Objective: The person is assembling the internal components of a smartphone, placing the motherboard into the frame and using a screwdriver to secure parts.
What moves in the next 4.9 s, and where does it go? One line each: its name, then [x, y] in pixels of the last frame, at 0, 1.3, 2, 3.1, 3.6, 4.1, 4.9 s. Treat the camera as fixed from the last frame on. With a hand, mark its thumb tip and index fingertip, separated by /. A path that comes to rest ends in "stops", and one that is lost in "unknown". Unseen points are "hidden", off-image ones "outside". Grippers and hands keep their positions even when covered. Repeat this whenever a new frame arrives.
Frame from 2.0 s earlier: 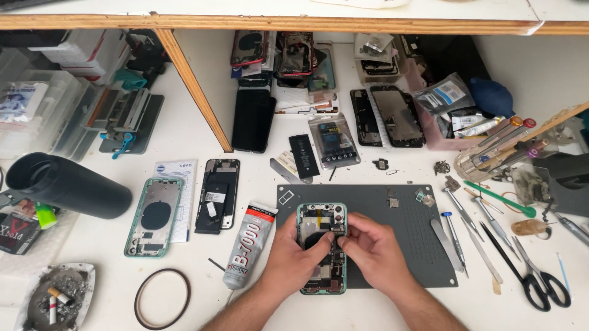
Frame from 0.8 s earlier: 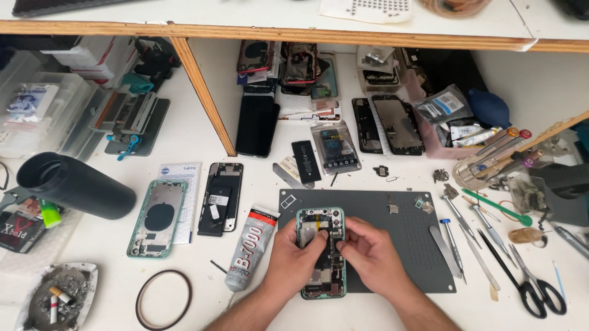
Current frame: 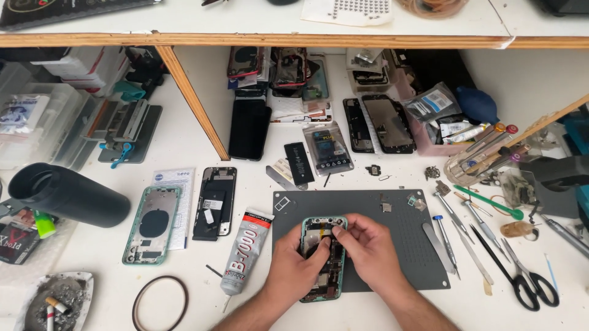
open green phone frame with motherboard: [322, 258] [344, 237] [346, 242] [344, 249] [341, 244] stops
left hand: [326, 240]/[328, 238] [302, 232]/[284, 190] [321, 274]/[317, 257] [321, 209]/[340, 219] [296, 210]/[335, 223] [303, 218]/[337, 226] [307, 213]/[336, 225]
right hand: [335, 230]/[332, 231] [352, 271]/[357, 221] [355, 273]/[354, 221] [364, 262]/[344, 212] [363, 233]/[354, 211] [360, 235]/[359, 220] [361, 236]/[359, 221]

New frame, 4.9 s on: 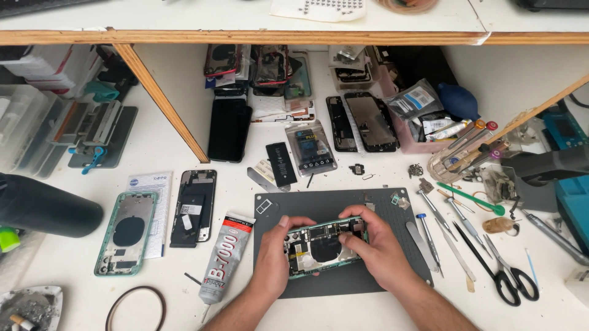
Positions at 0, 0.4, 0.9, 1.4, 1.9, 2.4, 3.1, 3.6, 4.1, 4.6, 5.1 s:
open green phone frame with motherboard: [326, 246] [324, 242] [324, 242] [323, 243] [311, 221] [311, 221] [314, 229] [311, 231] [314, 236] stops
left hand: [286, 216]/[316, 227] [307, 227]/[304, 225] [307, 229]/[304, 223] [307, 230]/[304, 224] [298, 229]/[306, 207] [322, 239]/[309, 208] [325, 242]/[312, 222] [325, 250]/[314, 224] [326, 254]/[315, 226] [329, 256]/[316, 233] [325, 255]/[312, 231]
right hand: [343, 237]/[341, 221] [346, 229]/[340, 217] [344, 230]/[340, 218] [346, 228]/[342, 221] [337, 237]/[332, 221] [337, 241]/[334, 226] [338, 245]/[332, 239] [337, 251]/[334, 237] [336, 251]/[334, 242] [337, 250]/[333, 249] [336, 251]/[331, 249]

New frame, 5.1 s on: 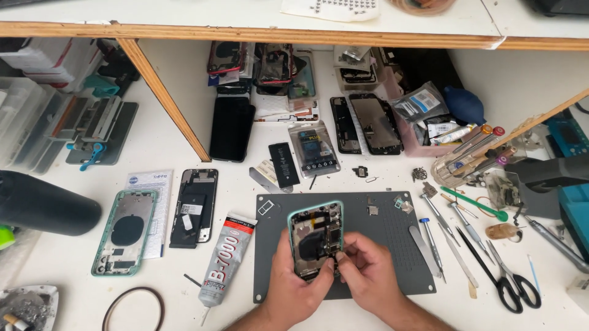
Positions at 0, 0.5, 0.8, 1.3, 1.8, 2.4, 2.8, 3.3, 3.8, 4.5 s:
open green phone frame with motherboard: [317, 239] [316, 222] [327, 229] [327, 236] stops
silver metal tweezers: [461, 262] [461, 262] [461, 262] [461, 262] [461, 262] [487, 262] [432, 263] [365, 198] [375, 193] [354, 184]
left hand: [329, 259]/[316, 235] [323, 250]/[309, 206] [305, 233]/[275, 189] [311, 258]/[297, 202] [320, 263]/[302, 214] [320, 261]/[302, 211] [326, 264]/[312, 211] [347, 259]/[332, 225] [339, 260]/[340, 253] [355, 261]/[345, 221]
right hand: [339, 255]/[334, 252] [315, 269]/[334, 209] [347, 263]/[339, 209] [375, 244]/[370, 215] [472, 272]/[476, 279] [474, 267]/[479, 262] [431, 260]/[419, 205] [391, 199]/[381, 198] [378, 201]/[368, 197] [372, 203]/[361, 211]

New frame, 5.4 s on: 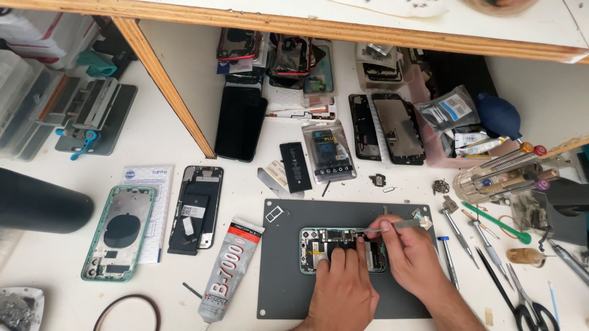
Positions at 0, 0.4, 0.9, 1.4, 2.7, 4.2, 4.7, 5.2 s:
silver metal tweezers: [396, 226] [394, 227] [394, 227] [393, 228] [410, 229] [406, 237] [387, 233] [383, 232]
small metal cover plate: hidden hidden hidden hidden hidden [383, 230] [365, 229] [363, 231]
left hand: [369, 282]/[361, 238] [369, 282]/[361, 238] [367, 281]/[360, 238] [368, 281]/[360, 237] [367, 276]/[357, 239] [356, 274]/[340, 233] [360, 275]/[342, 235] [360, 274]/[344, 235]
right hand: [385, 224]/[372, 229] [385, 226]/[372, 231] [384, 226]/[371, 231] [386, 226]/[373, 230] [407, 224]/[389, 226] [386, 241]/[383, 229] [368, 236]/[366, 228] [367, 238]/[363, 227]

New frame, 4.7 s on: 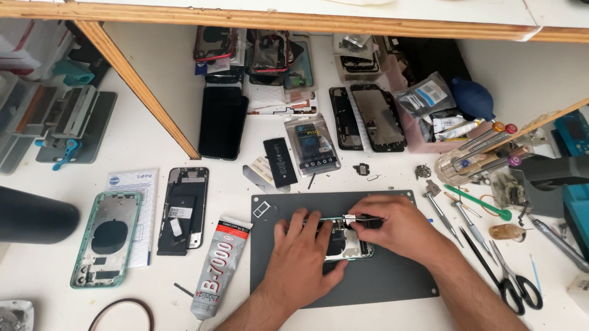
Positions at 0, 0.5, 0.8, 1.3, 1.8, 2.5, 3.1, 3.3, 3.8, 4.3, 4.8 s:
left hand: [346, 262]/[326, 225] [346, 262]/[329, 225] [346, 262]/[328, 224] [346, 262]/[329, 224] [346, 262]/[329, 224] [346, 261]/[329, 224] [346, 260]/[330, 223] [347, 260]/[331, 222] [346, 261]/[340, 221] [346, 261]/[336, 220] [346, 260]/[330, 223]

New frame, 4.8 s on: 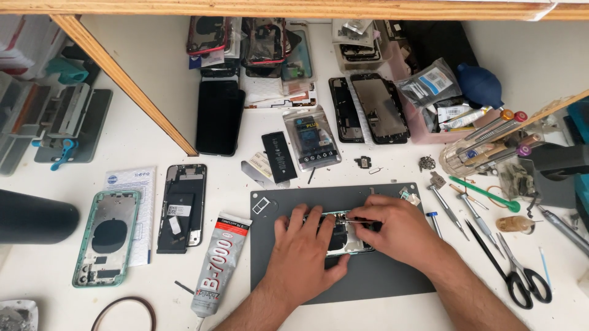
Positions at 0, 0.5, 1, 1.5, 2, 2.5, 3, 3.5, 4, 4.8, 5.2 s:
silver metal tweezers: [366, 221] [365, 218] [365, 217] [365, 217] [366, 219] [365, 220] [367, 219] [371, 214] [389, 197] hidden hidden
left hand: [348, 256]/[330, 219] [348, 256]/[335, 220] [348, 256]/[337, 221] [347, 256]/[336, 218] [348, 256]/[333, 219] [348, 257]/[334, 219] [348, 257]/[337, 218] [348, 257]/[336, 217] [350, 258]/[350, 217] [345, 261]/[346, 220] [341, 263]/[344, 222]
right hand: [358, 225]/[349, 216] [358, 225]/[347, 217] [355, 225]/[348, 218] [357, 226]/[350, 218] [366, 222]/[349, 217] [368, 223]/[349, 218] [366, 221]/[348, 218] [369, 217]/[353, 214] [383, 201]/[371, 195] [458, 238]/[457, 223] [437, 245]/[443, 252]

